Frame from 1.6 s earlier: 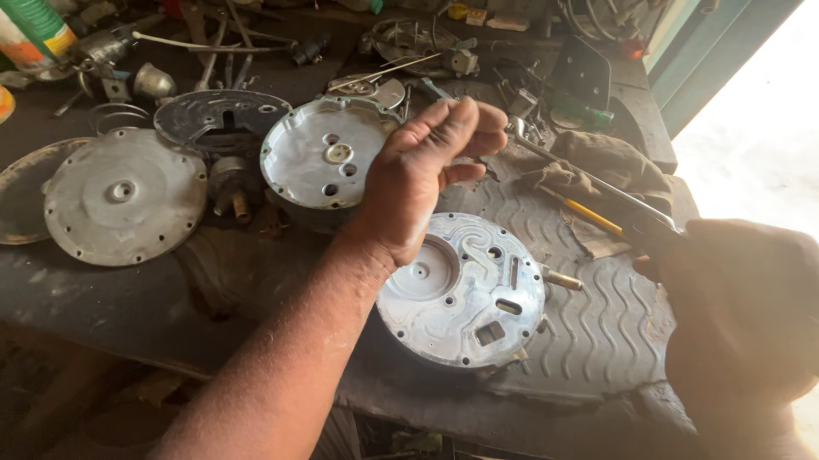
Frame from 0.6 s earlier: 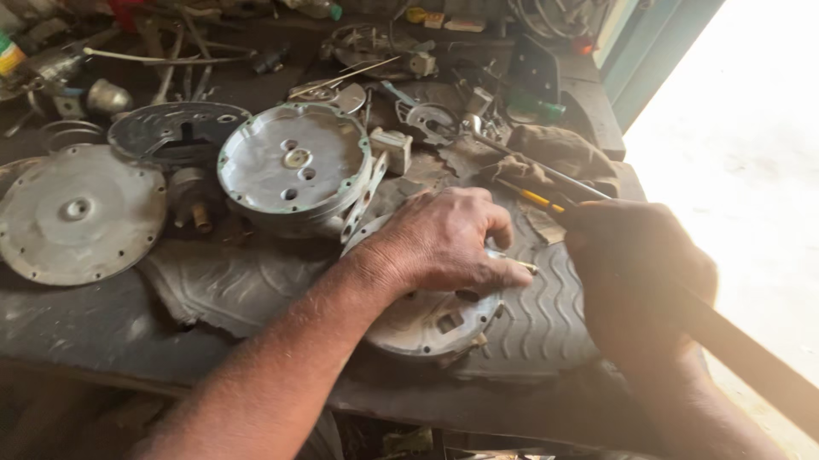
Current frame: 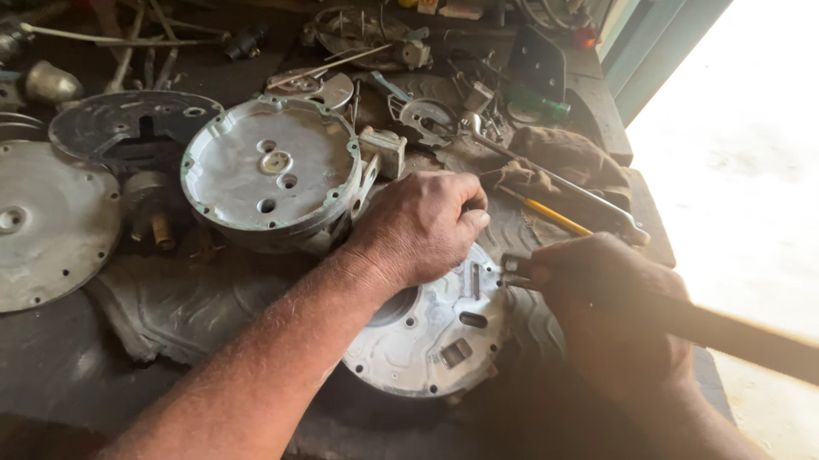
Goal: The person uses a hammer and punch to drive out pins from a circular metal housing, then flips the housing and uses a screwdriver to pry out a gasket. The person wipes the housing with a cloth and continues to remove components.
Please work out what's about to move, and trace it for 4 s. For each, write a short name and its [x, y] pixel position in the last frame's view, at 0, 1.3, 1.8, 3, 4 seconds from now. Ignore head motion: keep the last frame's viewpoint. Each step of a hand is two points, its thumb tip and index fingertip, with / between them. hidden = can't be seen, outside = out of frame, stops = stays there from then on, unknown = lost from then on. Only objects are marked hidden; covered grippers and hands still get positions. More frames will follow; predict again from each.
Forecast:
flat hacksaw blade: [685, 319] [725, 300] [707, 317] [706, 358] [726, 369]
right hand: [554, 277]/[547, 267] [608, 261]/[593, 251] [573, 267]/[566, 269] [542, 283]/[548, 284] [561, 267]/[568, 270]

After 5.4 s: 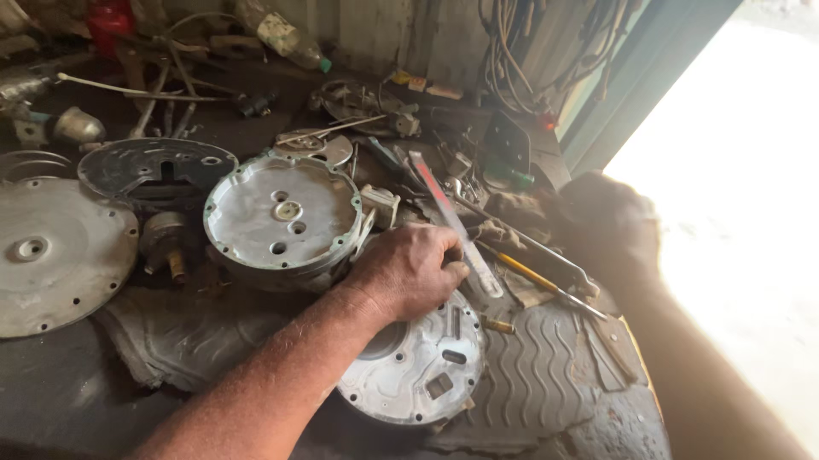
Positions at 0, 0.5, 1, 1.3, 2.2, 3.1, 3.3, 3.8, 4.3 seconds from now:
brown cloth rag: [531, 220] [543, 217] [552, 262] [506, 290] [500, 287] [508, 280] [505, 296] [639, 191] [512, 291]
right hand: [535, 199]/[557, 214] [575, 188]/[564, 183] [516, 325]/[512, 312] [500, 338]/[512, 343] [498, 338]/[495, 336] [500, 304]/[501, 308] [497, 327]/[496, 326] [683, 212]/[673, 188] [535, 345]/[530, 335]

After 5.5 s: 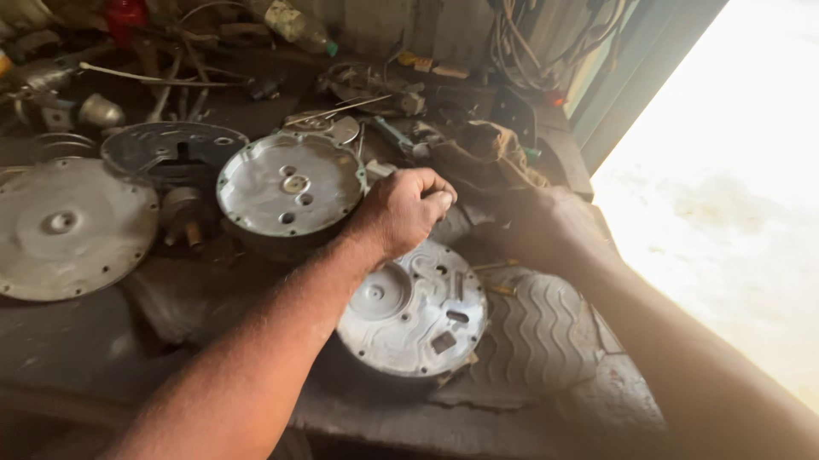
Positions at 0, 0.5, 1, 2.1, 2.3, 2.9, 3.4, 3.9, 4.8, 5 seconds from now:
flat hacksaw blade: [435, 170] [435, 170] [604, 174] [612, 235] [612, 235] [608, 232] [605, 234] [607, 267] [619, 320] [619, 305]
left hand: [452, 199]/[452, 203] [448, 189]/[452, 188] [465, 249]/[465, 240] [474, 255]/[462, 251] stops
right hand: [494, 233]/[507, 219] [493, 195]/[493, 180] [577, 266]/[580, 253] [551, 257]/[545, 252] [556, 254]/[549, 252] [542, 256]/[537, 254] [541, 260]/[537, 254] [542, 267]/[535, 263] [531, 282]/[527, 283] [548, 278]/[539, 267]

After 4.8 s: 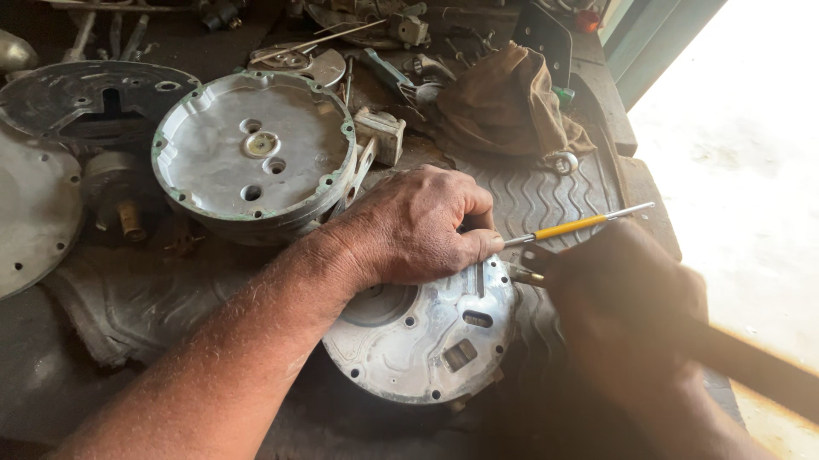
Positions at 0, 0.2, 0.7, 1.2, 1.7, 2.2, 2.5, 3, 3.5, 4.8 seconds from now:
round aluminium housing with brass nozzle: [418, 321] [416, 318] [414, 317] [417, 318] [416, 319] [428, 307] [430, 310] [480, 236] [493, 271] [542, 304]
flat hacksaw blade: [691, 339] [697, 324] [694, 316] [696, 341] [717, 353] [741, 352] [784, 363] [741, 328] [765, 271] [760, 263]
left hand: [492, 246]/[474, 236] [488, 245]/[471, 235] [489, 246]/[476, 236] [489, 246]/[475, 237] [486, 248]/[469, 238] outside/[437, 301] [416, 422]/[438, 321] [534, 161]/[476, 155] [572, 174]/[480, 174] [592, 236]/[497, 213]
right hand: [562, 275]/[557, 276] [586, 273]/[576, 259] [579, 283]/[564, 278] [568, 285]/[564, 287] [581, 283]/[582, 288] [588, 258]/[578, 266] [612, 262]/[600, 257] [600, 270]/[585, 252] [610, 271]/[590, 249] [594, 268]/[577, 250]

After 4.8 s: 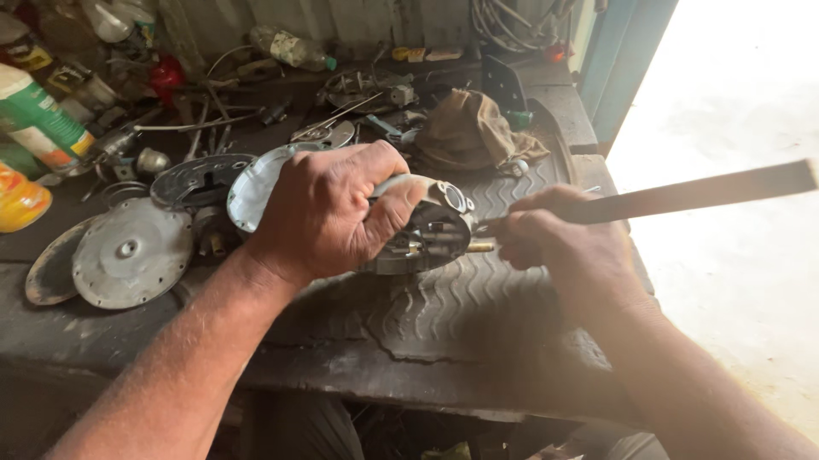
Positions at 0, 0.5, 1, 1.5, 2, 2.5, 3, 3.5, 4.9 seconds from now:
round aluminium housing with brass nozzle: [420, 233] [422, 243] [429, 232] [404, 213] [395, 204] stops
flat hacksaw blade: [646, 202] [660, 207] [649, 222] [656, 237] [635, 244] [618, 236] [614, 241] [615, 240] [622, 228]
left hand: [421, 186]/[393, 189] [419, 235]/[389, 226] [428, 194]/[401, 200] [426, 134]/[382, 162] [420, 118]/[384, 148] [428, 125]/[396, 151] [429, 126]/[398, 153] [430, 129]/[394, 154] [416, 133]/[389, 162]
right hand: [520, 228]/[514, 219] [521, 223]/[513, 216] [512, 231]/[507, 228] [507, 233]/[505, 232] [500, 240]/[502, 238] [486, 236]/[494, 237] [488, 225]/[496, 225] [493, 236]/[495, 230] [506, 220]/[506, 213]

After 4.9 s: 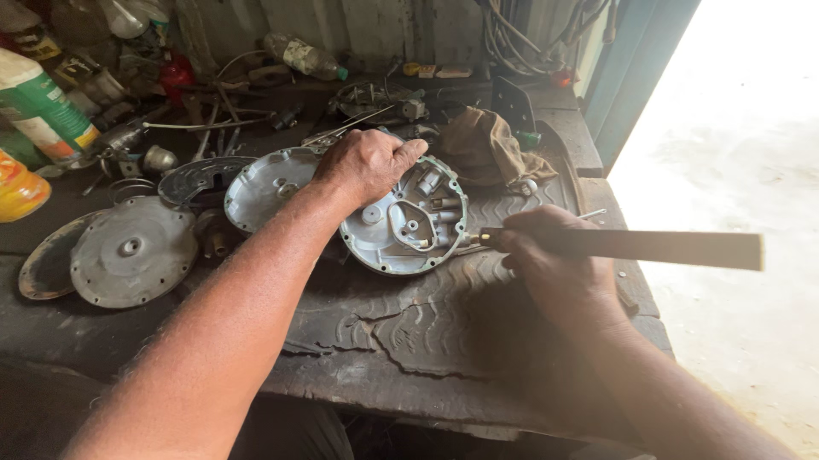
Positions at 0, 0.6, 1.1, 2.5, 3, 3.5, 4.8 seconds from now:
flat hacksaw blade: [621, 244] [628, 236] [603, 235] [606, 254] [618, 224] [621, 227] [598, 201]
right hand: [509, 232]/[509, 226] [515, 227]/[509, 222] [492, 244]/[492, 239] [498, 234]/[497, 225] [511, 221]/[502, 215] [505, 214]/[496, 209] [500, 212]/[492, 217]

